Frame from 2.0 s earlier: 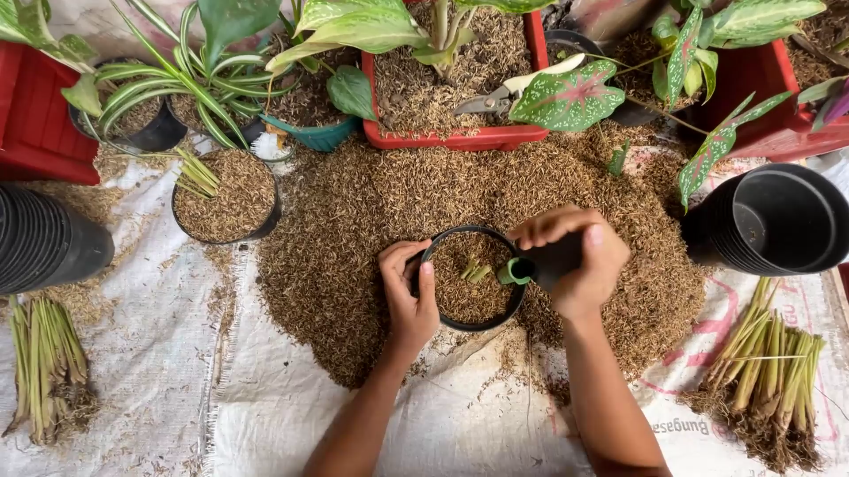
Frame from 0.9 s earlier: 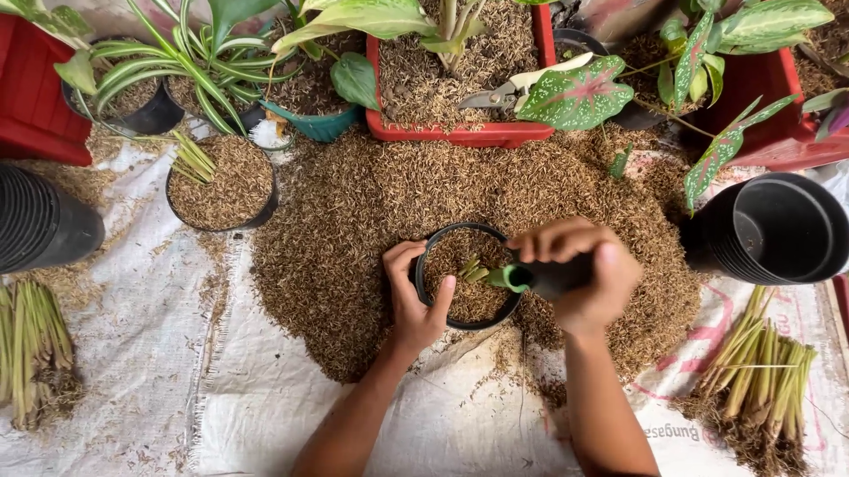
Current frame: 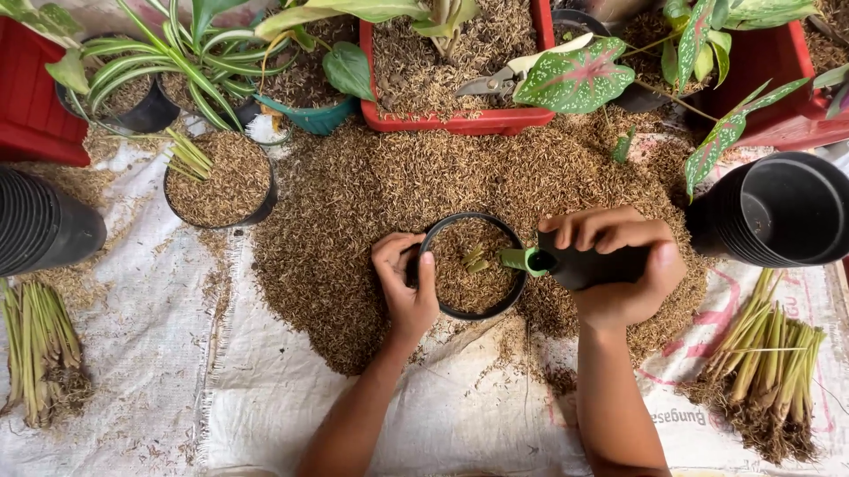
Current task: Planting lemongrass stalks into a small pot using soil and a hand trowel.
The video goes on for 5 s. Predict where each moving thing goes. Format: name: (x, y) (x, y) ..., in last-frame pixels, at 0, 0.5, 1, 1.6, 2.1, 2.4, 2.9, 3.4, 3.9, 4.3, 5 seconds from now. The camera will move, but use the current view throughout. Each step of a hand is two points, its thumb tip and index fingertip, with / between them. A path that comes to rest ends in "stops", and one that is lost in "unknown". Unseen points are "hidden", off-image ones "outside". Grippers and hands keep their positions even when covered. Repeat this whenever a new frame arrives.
hand trowel with green handle: (568, 262) (551, 258) (551, 250) (543, 251) (551, 251) (561, 247) (540, 253) (536, 255) (555, 247) (574, 254) (541, 250)
left hand: (428, 254)/(411, 241) (419, 260)/(406, 253) (440, 263)/(415, 250) (437, 246)/(425, 226) (452, 272)/(420, 244) (437, 255)/(413, 243) (453, 275)/(417, 249) (442, 263)/(413, 244) (440, 266)/(423, 251) (433, 261)/(417, 248) (435, 259)/(422, 242)
right hand: (668, 243)/(605, 254) (635, 224)/(575, 241) (634, 221)/(578, 232) (604, 224)/(551, 236) (631, 230)/(572, 239) (649, 224)/(588, 233) (608, 228)/(548, 241) (609, 226)/(548, 238) (633, 208)/(573, 225) (670, 228)/(602, 236) (633, 223)/(575, 231)

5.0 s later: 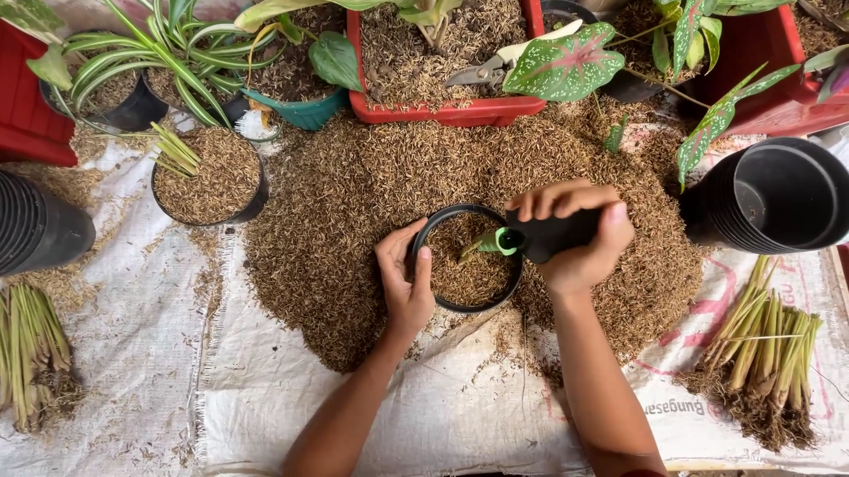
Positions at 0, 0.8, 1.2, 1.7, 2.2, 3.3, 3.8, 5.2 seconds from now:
hand trowel with green handle: (533, 236) (548, 231) (554, 233) (542, 235) (545, 219) (611, 178) (573, 192) (519, 189)
left hand: (429, 251)/(415, 234) (430, 253)/(407, 237) (428, 251)/(404, 238) (429, 252)/(408, 237) (427, 255)/(410, 241) (428, 255)/(412, 242) (429, 255)/(412, 242) (443, 268)/(411, 247)
right hand: (624, 205)/(566, 215) (625, 197)/(567, 208) (663, 217)/(599, 217) (658, 211)/(595, 220) (584, 199)/(550, 171) (541, 228)/(550, 158) (578, 238)/(571, 218) (524, 217)/(514, 202)

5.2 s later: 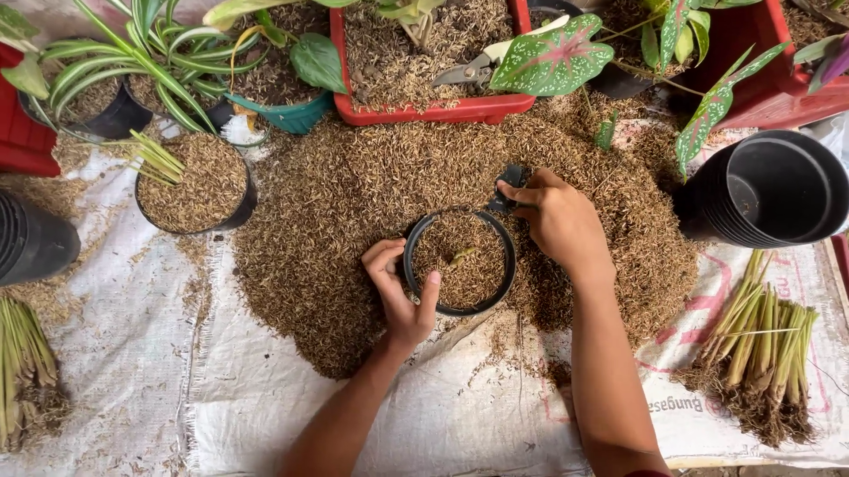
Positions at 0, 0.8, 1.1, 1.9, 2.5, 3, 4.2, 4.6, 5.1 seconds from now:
hand trowel with green handle: (511, 188) (530, 194) (506, 218) (522, 212) (483, 220) (493, 205) (479, 182) (485, 180) (501, 193)
left hand: (436, 270)/(403, 250) (421, 261)/(398, 253) (422, 272)/(400, 254) (413, 276)/(395, 256) (413, 277)/(393, 258) (417, 278)/(396, 257) (413, 263)/(399, 249) (413, 276)/(395, 255) (412, 269)/(394, 251)
right hand: (517, 216)/(507, 201) (545, 219)/(533, 202) (534, 231)/(515, 221) (559, 233)/(547, 221) (513, 232)/(506, 231) (519, 226)/(513, 221) (499, 196)/(493, 192) (502, 191)/(498, 187) (519, 208)/(514, 196)

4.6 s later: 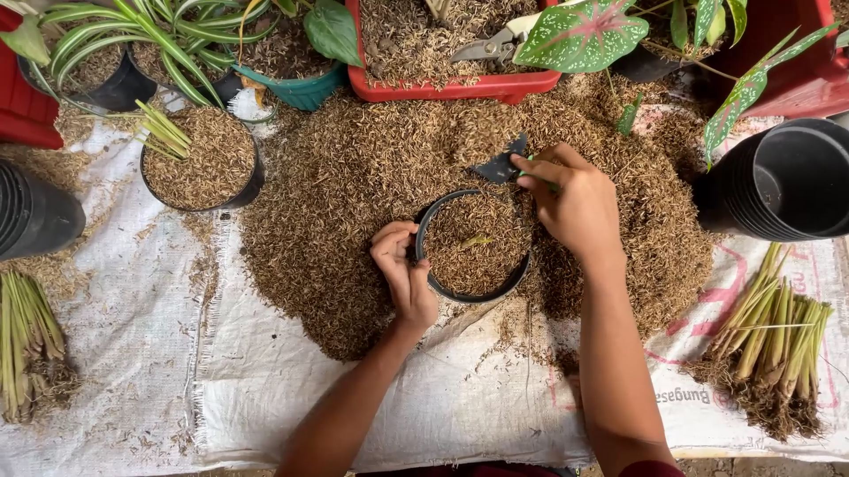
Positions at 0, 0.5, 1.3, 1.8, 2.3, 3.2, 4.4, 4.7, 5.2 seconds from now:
hand trowel with green handle: (504, 164) (522, 179) (531, 189) (505, 180) (559, 185) (528, 170) (543, 206) (535, 197) (518, 191)
left hand: (426, 261)/(409, 239) (426, 253)/(409, 234) (424, 266)/(414, 234) (427, 259)/(403, 233) (426, 251)/(409, 228) (428, 246)/(401, 234) (424, 254)/(409, 231) (430, 266)/(415, 236) (419, 241)/(398, 223)
right hand: (522, 177)/(518, 172) (540, 195)/(535, 183) (579, 204)/(561, 189) (544, 192)/(540, 190) (596, 208)/(588, 205) (548, 185)/(545, 181) (601, 206)/(575, 195) (593, 194)/(578, 186) (560, 195)/(559, 193)

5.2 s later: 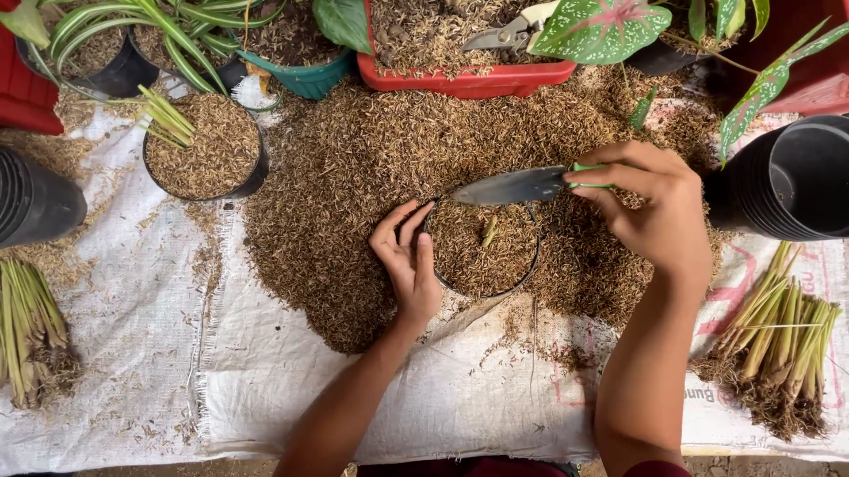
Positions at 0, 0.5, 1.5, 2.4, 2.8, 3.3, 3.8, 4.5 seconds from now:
hand trowel with green handle: (528, 186) (501, 198) (514, 197) (532, 180) (507, 191) (508, 204) (499, 199) (608, 136)
left hand: (425, 236)/(405, 217) (428, 238)/(408, 221) (436, 256)/(410, 230) (434, 237)/(414, 220) (440, 256)/(411, 226) (414, 241)/(399, 224) (418, 248)/(409, 225) (429, 239)/(432, 215)
right hand: (570, 190)/(570, 188) (545, 191)/(540, 191) (559, 194)/(557, 187) (570, 183)/(574, 169) (548, 187)/(546, 178) (549, 197)/(544, 189) (541, 193)/(535, 179) (546, 178)/(571, 132)

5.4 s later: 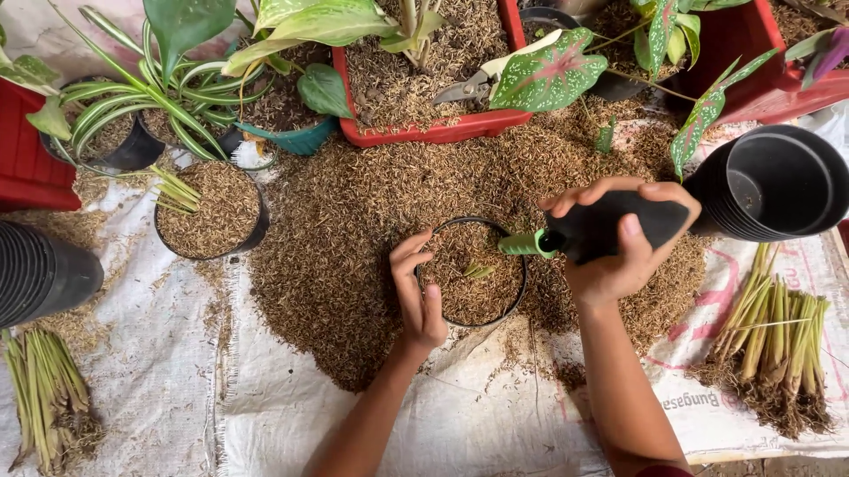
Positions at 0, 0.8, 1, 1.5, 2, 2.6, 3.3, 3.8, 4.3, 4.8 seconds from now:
hand trowel with green handle: (586, 232) (563, 240) (555, 241) (537, 249) (522, 241) (524, 262) (564, 274) (564, 257) (540, 258) (552, 228)
left hand: (433, 284)/(433, 255) (439, 281)/(426, 263) (437, 280)/(426, 262) (428, 283)/(426, 264) (428, 288)/(425, 267) (425, 302)/(412, 256) (423, 286)/(408, 250) (427, 289)/(419, 264) (417, 271)/(423, 251) (421, 264)/(414, 241)
right hand: (624, 215)/(648, 196) (584, 217)/(610, 208) (558, 222)/(594, 213) (618, 198)/(555, 230) (591, 184)/(538, 225) (598, 218)/(543, 254) (656, 236)/(601, 257) (653, 199)/(593, 238) (606, 201)/(554, 239) (642, 164)/(584, 200)

